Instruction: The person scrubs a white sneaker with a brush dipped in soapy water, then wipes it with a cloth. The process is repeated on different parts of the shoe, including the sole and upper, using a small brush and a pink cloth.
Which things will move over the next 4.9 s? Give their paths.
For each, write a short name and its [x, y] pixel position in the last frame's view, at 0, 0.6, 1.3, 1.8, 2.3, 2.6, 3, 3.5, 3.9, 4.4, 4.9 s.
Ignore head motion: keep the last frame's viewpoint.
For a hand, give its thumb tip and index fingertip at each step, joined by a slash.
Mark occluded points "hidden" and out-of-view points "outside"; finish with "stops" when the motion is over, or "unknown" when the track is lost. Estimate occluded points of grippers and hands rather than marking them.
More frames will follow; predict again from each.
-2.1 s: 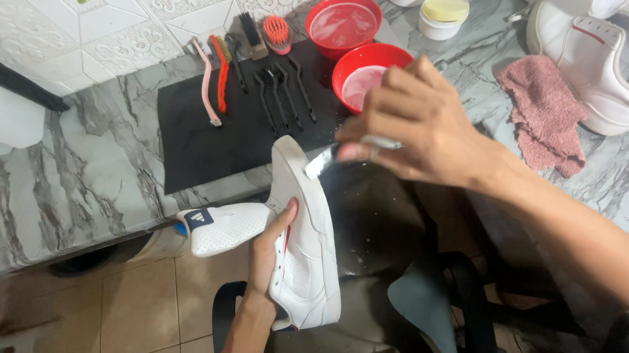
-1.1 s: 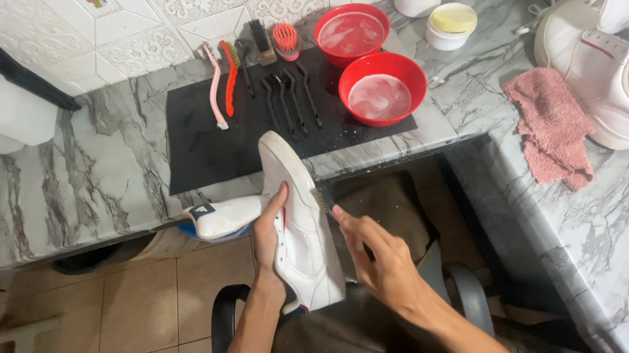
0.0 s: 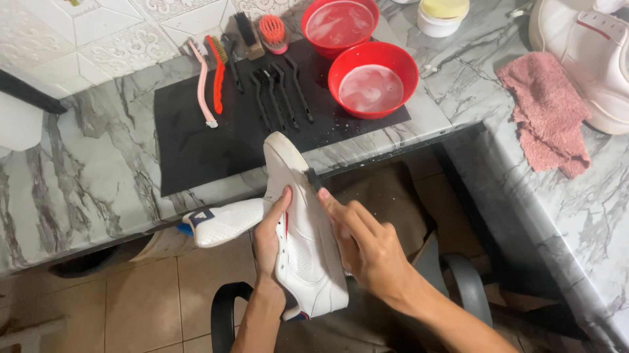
white sneaker: [303, 231] [290, 236] [305, 249] [303, 241] [301, 241] [301, 240] [295, 237] [306, 248] [304, 249] [312, 254] [305, 253]
black brush with brass bristles: [332, 206] [373, 191] [362, 164] [367, 161] [364, 159] [367, 163] [350, 201] [365, 138] [356, 182] [361, 129] [354, 177]
left hand: [290, 195]/[304, 184] [266, 202]/[285, 199] [297, 209]/[318, 200] [294, 205]/[313, 195] [294, 199]/[312, 202] [293, 197]/[316, 200] [292, 205]/[314, 202] [301, 212]/[317, 199] [305, 221]/[326, 207] [312, 229]/[323, 206] [306, 227]/[319, 209]
right hand: [343, 226]/[327, 199] [374, 205]/[368, 197] [326, 191]/[367, 202] [331, 190]/[367, 203] [328, 192]/[363, 199] [329, 195]/[365, 195] [321, 211]/[360, 221] [329, 160]/[363, 176] [325, 191]/[362, 202] [324, 148]/[360, 166] [321, 180]/[357, 193]

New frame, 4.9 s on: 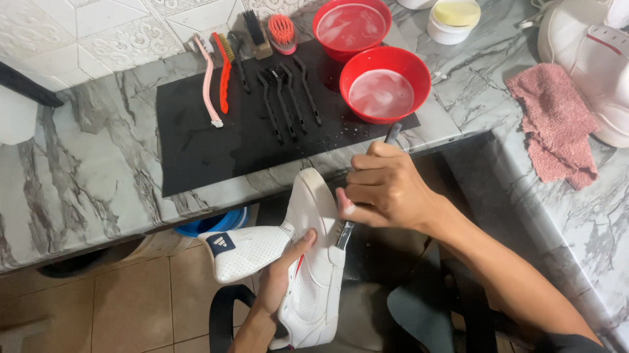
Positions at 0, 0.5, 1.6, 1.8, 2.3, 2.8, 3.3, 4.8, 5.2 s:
white sneaker: [313, 261] [310, 245] [317, 242] [315, 241] [317, 245] [314, 248] stops
black brush with brass bristles: [369, 186] [375, 0] [405, 63] [406, 124] [400, 152] [386, 174] [377, 197] [382, 213] [393, 174]
left hand: [316, 235]/[327, 216] [299, 230]/[320, 213] [312, 216]/[332, 209] [316, 215]/[330, 209] [332, 224]/[345, 211] [328, 225]/[345, 215] [321, 223]/[351, 215] [315, 218]/[343, 217] [311, 216]/[337, 211]
right hand: [335, 188]/[370, 202] [393, 11]/outside [429, 77]/[405, 70] [409, 159]/[391, 149] [383, 206]/[373, 196] [378, 218]/[364, 205] [368, 234]/[357, 215] [357, 248]/[374, 235] [362, 225]/[373, 211]

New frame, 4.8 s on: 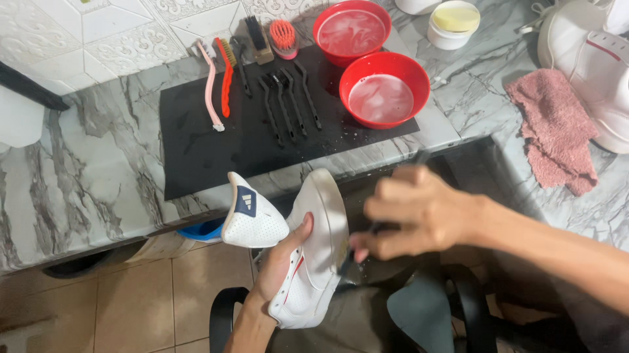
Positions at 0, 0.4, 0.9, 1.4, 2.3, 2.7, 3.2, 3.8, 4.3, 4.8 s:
white sneaker: [314, 251] [312, 254] [314, 258] [311, 255] [312, 263] [309, 262] [313, 265] [311, 257] stops
black brush with brass bristles: [379, 218] [390, 180] [381, 205] [380, 229] [383, 235] [380, 231] [391, 186] [379, 206] [387, 169] [381, 166]
right hand: [353, 253]/[371, 240] [359, 229]/[370, 216] [357, 246]/[365, 231] [356, 264]/[367, 248] [350, 265]/[381, 255] [355, 260]/[367, 241] [360, 245]/[364, 223] [351, 254]/[369, 237] [351, 234]/[360, 210] [351, 229]/[359, 207]

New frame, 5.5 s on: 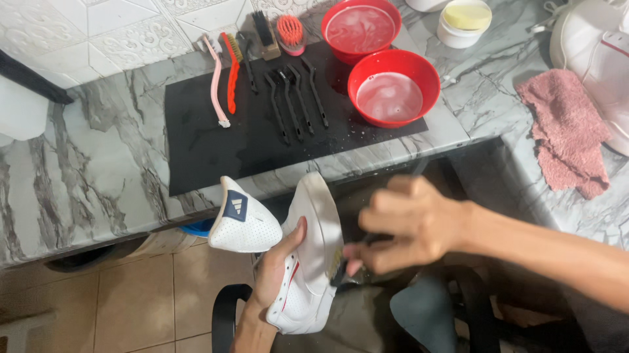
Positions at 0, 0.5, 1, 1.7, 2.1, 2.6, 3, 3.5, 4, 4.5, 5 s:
white sneaker: [309, 257] [297, 257] [286, 251] [306, 247] [315, 249] [295, 249] [292, 250] [292, 244] [298, 256] [292, 246] [294, 258]
black brush with brass bristles: [374, 227] [342, 88] [335, 137] [342, 142] stops
pink cloth: [565, 130] [565, 130] [565, 130] [567, 121] [474, 149] [375, 236] [305, 244] [369, 224] [297, 206] [393, 223] [313, 231]
left hand: [305, 225]/[331, 217] [284, 225]/[311, 214] [264, 213]/[293, 199] [288, 206]/[314, 192] [302, 207]/[328, 191] [276, 211]/[301, 194] [292, 213]/[307, 222] [275, 208]/[303, 196] [294, 217]/[322, 216] [274, 212]/[299, 198] [288, 226]/[320, 210]
right hand: [345, 260]/[371, 245] [354, 94]/[349, 90] [339, 147]/[335, 138] [545, 146]/[577, 134] [457, 181]/[454, 166] [373, 247]/[366, 250] [332, 271]/[313, 250] [369, 259]/[375, 232] [326, 243]/[313, 212] [388, 258]/[386, 236] [336, 262]/[321, 239]

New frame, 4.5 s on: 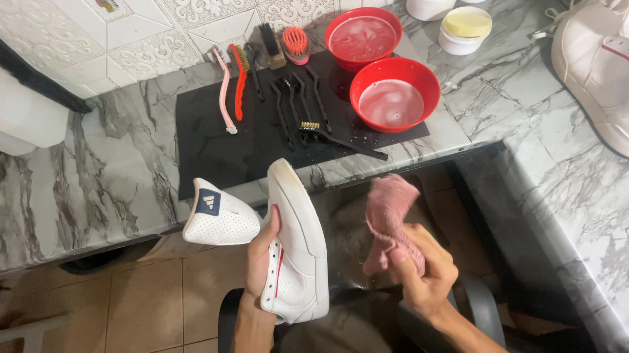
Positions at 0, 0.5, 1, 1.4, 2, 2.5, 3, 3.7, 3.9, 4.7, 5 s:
white sneaker: [296, 247] [298, 258] [291, 242] [295, 241] [304, 234] [306, 235] [311, 240] [329, 249] [327, 246] [320, 238] [318, 236]
black brush with brass bristles: [344, 143] [344, 143] [344, 143] [344, 143] [342, 148] [384, 76] [425, 73] [405, 218] [404, 226] [426, 81] [419, 91]
pink cloth: [392, 224] [314, 231] [541, 100] [536, 118] stops
left hand: [278, 214]/[303, 201] [292, 227]/[323, 212] [267, 206]/[292, 196] [265, 205]/[293, 194] [246, 310]/[260, 247] [264, 259]/[294, 225] [311, 247]/[314, 233] [353, 246]/[355, 255] [357, 250]/[357, 243] [325, 234]/[327, 233] [325, 233]/[326, 227]
right hand: [390, 260]/[387, 238] [338, 262]/[323, 240] [541, 113]/[573, 96] [400, 161]/[398, 140] [354, 156]/[360, 160] [402, 89]/[400, 81] [445, 84]/[431, 81] [391, 247]/[401, 229] [387, 256]/[399, 237] [430, 99]/[434, 78] [421, 104]/[411, 94]

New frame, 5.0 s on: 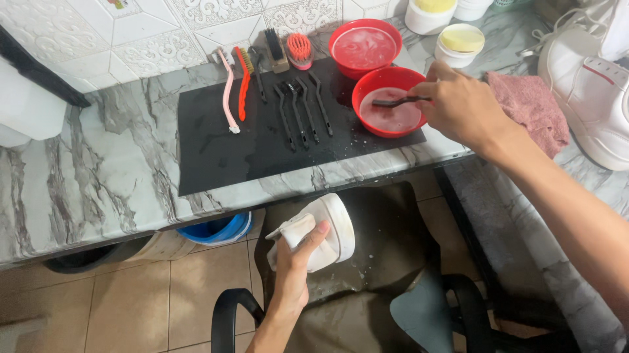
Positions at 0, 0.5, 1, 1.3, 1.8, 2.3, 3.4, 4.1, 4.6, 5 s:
white sneaker: [317, 233] [329, 238] [327, 244] [321, 241] [316, 242] [313, 238] stops
black brush with brass bristles: [418, 98] [430, 166] [407, 209] [401, 217] [400, 201] [394, 208] [400, 191] [400, 192] [414, 128] [414, 94]
left hand: [325, 230]/[325, 226] [349, 240]/[347, 236] [359, 248]/[354, 239] [355, 244]/[349, 238] [348, 247]/[344, 237] [341, 238]/[339, 236] [336, 230]/[332, 221] [333, 232]/[331, 228] [332, 240]/[328, 229] [322, 237]/[318, 230]
right hand: [419, 111]/[409, 101] [393, 199]/[429, 186] [381, 246]/[403, 220] [374, 248]/[399, 226] [369, 239]/[396, 216] [364, 243]/[395, 221] [356, 226]/[398, 210] [354, 236]/[399, 223] [367, 147]/[405, 135] [418, 99]/[410, 92]

